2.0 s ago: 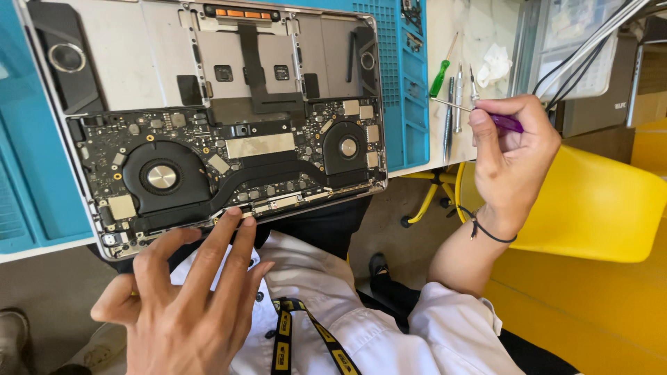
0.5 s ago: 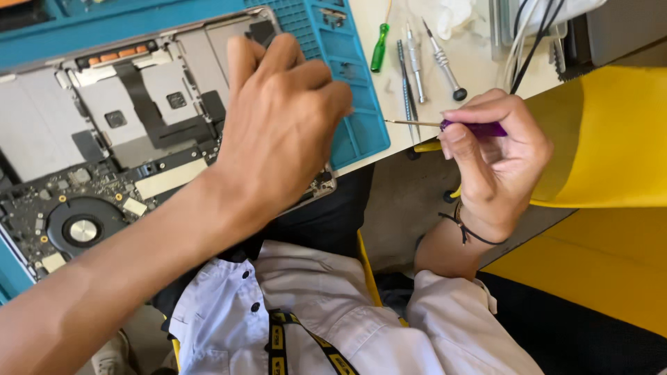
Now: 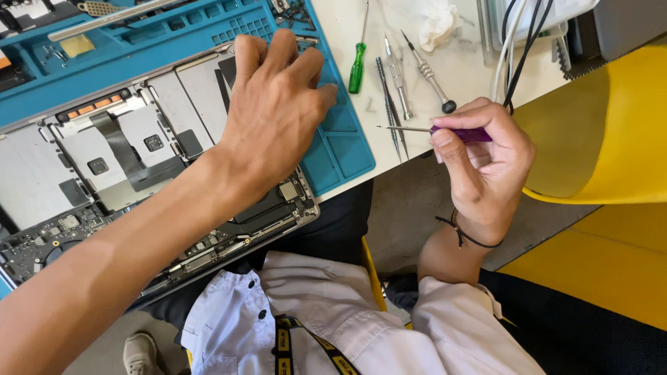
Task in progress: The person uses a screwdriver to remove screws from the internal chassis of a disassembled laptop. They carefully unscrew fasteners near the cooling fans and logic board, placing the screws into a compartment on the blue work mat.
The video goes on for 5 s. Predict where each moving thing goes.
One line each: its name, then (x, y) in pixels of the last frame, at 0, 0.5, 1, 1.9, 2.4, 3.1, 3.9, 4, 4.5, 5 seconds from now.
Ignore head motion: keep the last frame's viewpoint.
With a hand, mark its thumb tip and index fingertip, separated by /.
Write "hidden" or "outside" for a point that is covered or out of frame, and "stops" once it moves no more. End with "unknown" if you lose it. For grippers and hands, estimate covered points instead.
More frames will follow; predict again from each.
purple-handled screwdriver: (436, 131) (344, 186) (224, 274) (161, 297) (95, 318) (89, 321) (109, 316) (104, 317) (116, 313) (120, 310)
left hand: (313, 86)/(301, 102) (268, 214)/(262, 199) (147, 309)/(147, 308) (129, 347)/(108, 323) (146, 342)/(152, 309) (145, 347)/(145, 310) (140, 356)/(143, 318) stops
right hand: (438, 127)/(440, 129) (344, 184)/(353, 178) (216, 277)/(233, 259) (156, 304)/(167, 286) (88, 333)/(107, 312) (84, 334)/(97, 315) (108, 323)/(114, 309) (99, 333)/(129, 324) (117, 324)/(138, 328) (123, 321)/(142, 324)

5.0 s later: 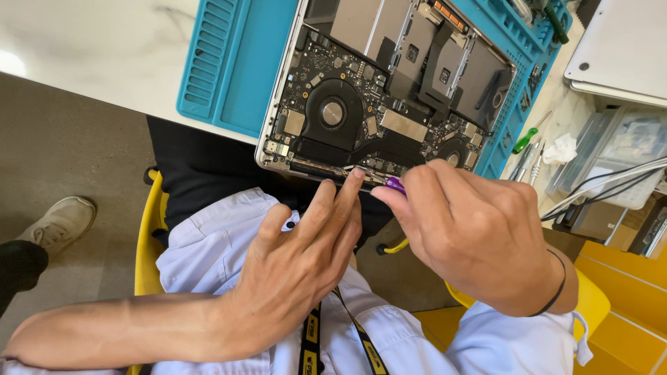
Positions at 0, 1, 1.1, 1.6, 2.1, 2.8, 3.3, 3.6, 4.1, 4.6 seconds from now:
purple-handled screwdriver: (392, 181) (392, 179) (388, 186) (389, 188) (392, 180) hidden hidden hidden (441, 172) (608, 163)
left hand: (336, 229)/(352, 197) (332, 229)/(353, 201) (334, 228)/(353, 202) (332, 228)/(353, 202) (330, 230)/(351, 201) (343, 230)/(357, 198) (356, 239)/(354, 211) (354, 239)/(344, 219) (367, 239)/(368, 196) (371, 244)/(368, 204)
right hand: (375, 190)/(433, 210) (367, 185)/(434, 205) (387, 187)/(412, 186) (390, 187)/(408, 184) (393, 181)/(405, 167) (397, 179)/(412, 193) (423, 162)/(423, 203) (411, 164)/(412, 202) (434, 172)/(455, 169) (623, 153)/(615, 158)

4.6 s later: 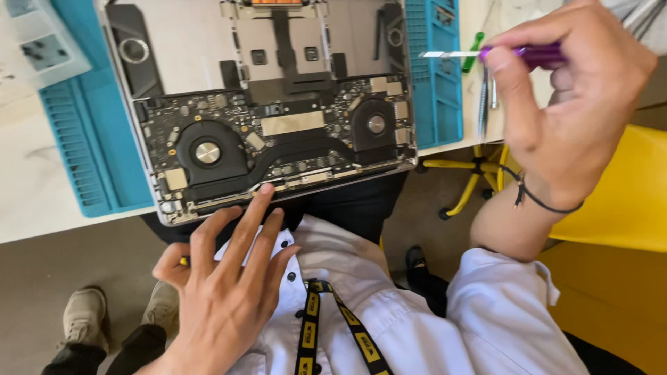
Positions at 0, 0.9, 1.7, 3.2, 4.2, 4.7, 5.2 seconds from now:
purple-handled screwdriver: (490, 54) (480, 53) (471, 38) (471, 54) (544, 55) (417, 131) (345, 163)
left hand: (294, 248)/(275, 214) (293, 225)/(274, 200) (293, 228)/(273, 200) (291, 229)/(271, 202) (297, 229)/(271, 201) (289, 239)/(267, 205) (276, 240)/(257, 207)
right hand: (494, 37)/(498, 43) (455, 56)/(450, 56) (458, 43)/(460, 46) (451, 47)/(454, 39) (487, 59)/(498, 46) (370, 126)/(373, 113) (295, 146)/(306, 130)

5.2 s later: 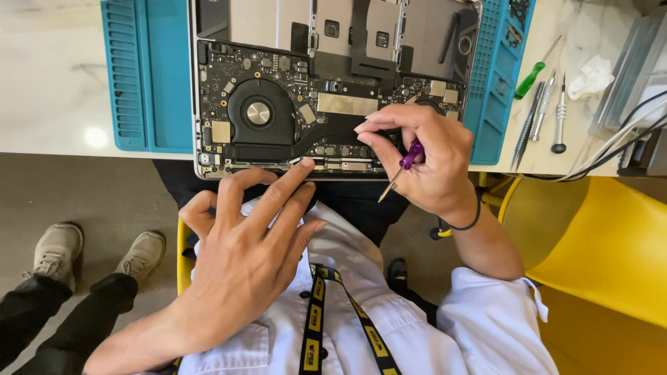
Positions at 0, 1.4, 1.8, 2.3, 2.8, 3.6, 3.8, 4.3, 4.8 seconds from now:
purple-handled screwdriver: (406, 162) (441, 139) (418, 160) (419, 158) (416, 163) (412, 171) (414, 172) (411, 166) (424, 154)
tiny metal bracket: hidden (422, 137) (396, 164) (398, 162) (394, 170) (390, 177) (391, 178) (391, 177) (402, 168)
left hand: (321, 223)/(309, 185) (352, 217)/(371, 201) (361, 180)/(377, 174) (375, 161)/(365, 186) (385, 171)/(374, 177) (375, 180)/(385, 170) (372, 184)/(388, 165) (388, 195)/(389, 165) (386, 203)/(385, 165)
right hand: (359, 133)/(377, 119) (445, 136)/(444, 133) (400, 155)/(402, 152) (397, 160)/(406, 157) (402, 157)/(412, 156) (403, 156)/(412, 161) (406, 161)/(409, 162) (403, 151)/(414, 161) (399, 160)/(403, 158)

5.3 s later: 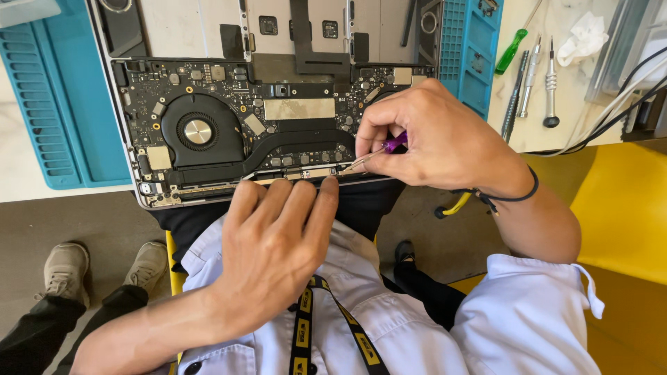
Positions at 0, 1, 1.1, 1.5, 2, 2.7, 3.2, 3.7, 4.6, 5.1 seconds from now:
purple-handled screwdriver: (387, 147) (377, 169) (378, 170) (387, 177) (389, 200) (380, 211) (378, 207) (385, 206) (390, 182) (393, 137)
tiny metal bracket: hidden hidden hidden hidden (382, 208) (368, 222) (364, 217) (369, 217) (376, 191) (375, 139)
left hand: (315, 189)/(329, 182) (331, 165)/(321, 182) (331, 159)/(323, 179) (344, 165)/(324, 189) (343, 155)/(322, 187) (324, 156)/(310, 192) (342, 168)/(319, 198) (332, 159)/(316, 198) (304, 216)/(344, 170) (306, 220)/(340, 168)
right hand: (367, 161)/(367, 158) (358, 163)/(366, 159) (360, 165)/(368, 160) (369, 154)/(370, 163) (366, 164)/(377, 166) (369, 166)/(369, 171) (372, 168)/(369, 169) (372, 168)/(373, 170) (355, 163)/(369, 164) (393, 141)/(399, 125)

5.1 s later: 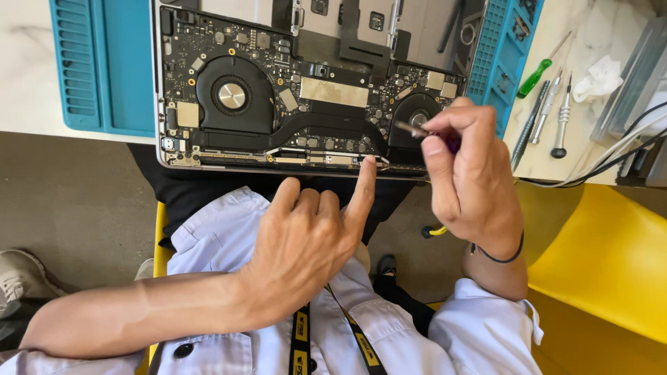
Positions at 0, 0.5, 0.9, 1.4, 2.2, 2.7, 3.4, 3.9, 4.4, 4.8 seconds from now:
purple-handled screwdriver: (432, 135) (397, 128) (401, 132) (439, 168) (423, 179) (423, 179) (423, 180) (439, 170) (430, 164) (424, 167)
tiny metal bracket: (415, 134) (374, 127) (380, 132) (420, 172) (403, 183) (403, 184) hidden hidden hidden hidden
left hand: (328, 206)/(374, 158) (324, 213)/(372, 162) (324, 212)/(373, 163) (372, 197)/(375, 158) (372, 191)/(379, 157) (363, 189)/(379, 158) (368, 188)/(379, 159) (369, 198)/(377, 158) (335, 202)/(376, 162) (337, 201)/(374, 162)
right hand: (433, 139)/(440, 124) (396, 126)/(393, 120) (401, 131)/(398, 125) (446, 166)/(440, 165) (425, 181)/(418, 175) (426, 182)/(418, 176) (430, 178)/(416, 180) (440, 172)/(432, 160) (414, 163)/(406, 159) (412, 165)/(398, 161)

